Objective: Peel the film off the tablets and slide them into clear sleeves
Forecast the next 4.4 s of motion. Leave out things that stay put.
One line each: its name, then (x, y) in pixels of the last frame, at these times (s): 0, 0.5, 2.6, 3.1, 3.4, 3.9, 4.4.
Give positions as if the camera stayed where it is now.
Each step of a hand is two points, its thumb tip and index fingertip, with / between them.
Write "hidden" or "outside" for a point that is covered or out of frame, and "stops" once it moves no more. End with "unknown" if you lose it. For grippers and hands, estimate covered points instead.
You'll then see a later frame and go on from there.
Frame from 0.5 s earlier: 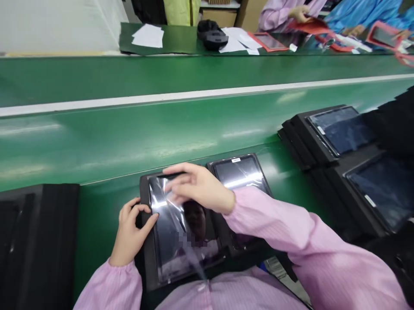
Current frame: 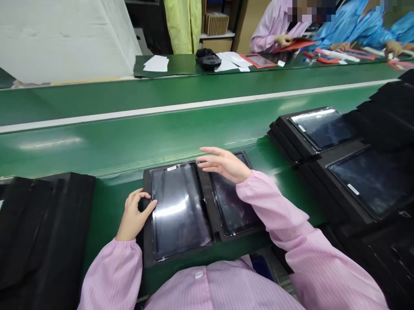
right hand: (205, 158)/(200, 149) (247, 160)/(247, 153) (236, 166)/(234, 160) (236, 166)/(234, 161) (236, 167)/(233, 161) (238, 165)/(238, 159) (243, 164)/(242, 165)

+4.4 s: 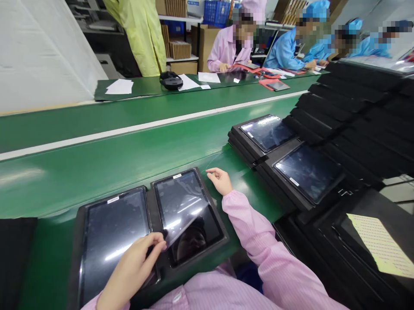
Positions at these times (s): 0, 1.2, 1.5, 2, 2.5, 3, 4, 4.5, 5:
black tablet: (188, 215) (188, 215) (188, 215) (188, 215) (188, 215) (188, 215) (186, 214) (173, 223) (119, 244)
clear protective film with white label: (188, 215) (187, 215) (186, 212) (206, 225) (207, 225) (194, 221) (184, 214) (165, 228) (114, 248)
left hand: (163, 242)/(163, 249) (166, 234)/(160, 214) (169, 239)/(162, 213) (168, 241)/(161, 212) (167, 241)/(161, 212) (166, 232)/(160, 209) (167, 225)/(163, 209) (141, 240)/(148, 211) (78, 266)/(87, 244)
right hand: (206, 172)/(206, 173) (196, 184)/(196, 186) (195, 188)/(193, 191) (210, 194)/(217, 197) (214, 197)/(221, 199) (208, 207)/(211, 208) (192, 205)/(200, 184) (183, 204)/(190, 188) (134, 221)/(143, 193)

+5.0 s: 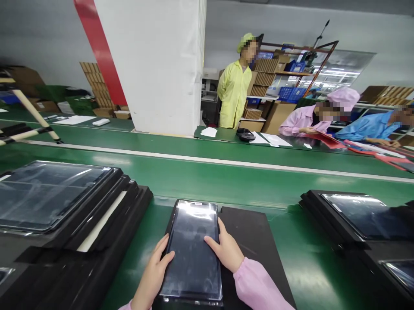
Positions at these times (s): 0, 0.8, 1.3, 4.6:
black tablet: (193, 250) (193, 249) (221, 232) (216, 234)
clear protective film with white label: (193, 250) (193, 249) (222, 232) hidden
left hand: (168, 247)/(171, 234) (186, 229)/(185, 226) (201, 206)/(207, 208) (209, 209)/(218, 215)
right hand: (207, 236)/(216, 217) (211, 236)/(221, 223) (232, 214)/(227, 205) (223, 210)/(218, 196)

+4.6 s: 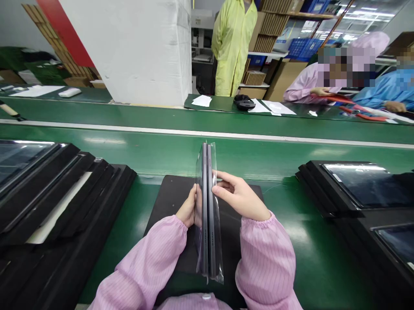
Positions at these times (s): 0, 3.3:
black tablet: (211, 211) (216, 197)
black tablet: (204, 211) (207, 200)
left hand: (198, 185)/(209, 191) (196, 146)/(194, 162)
right hand: (210, 188)/(205, 171) (219, 275)/(213, 176)

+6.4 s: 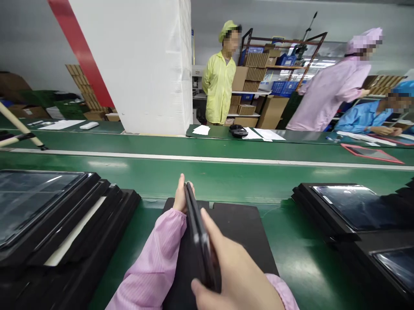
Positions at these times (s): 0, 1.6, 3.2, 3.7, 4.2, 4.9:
black tablet: (204, 237) (197, 250) (200, 253) (203, 249) (206, 245) (208, 243)
black tablet: (197, 237) (191, 251) (193, 254) (196, 249) (198, 244) (200, 243)
right hand: (197, 282)/(196, 206) (193, 202)/(190, 198) unknown

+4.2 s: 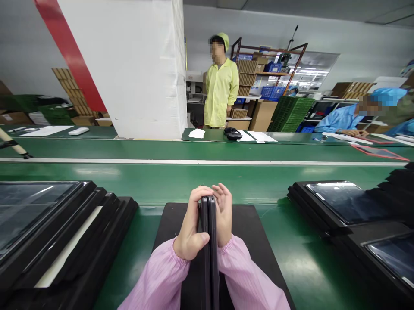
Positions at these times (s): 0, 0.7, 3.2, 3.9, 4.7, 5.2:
black tablet: (213, 250) (217, 248) (209, 255) (203, 228) (211, 239) (185, 252)
black tablet: (206, 250) (210, 248) (201, 256) (195, 232) (204, 241) (193, 251)
left hand: (208, 235)/(211, 195) (215, 238)/(218, 199) (177, 214)/(189, 205) (169, 187)/(184, 195) unknown
right hand: (214, 202)/(219, 184) (217, 230)/(214, 197) outside/(201, 220) (191, 284)/(192, 207) (195, 241)/(197, 192) (204, 226)/(208, 207)

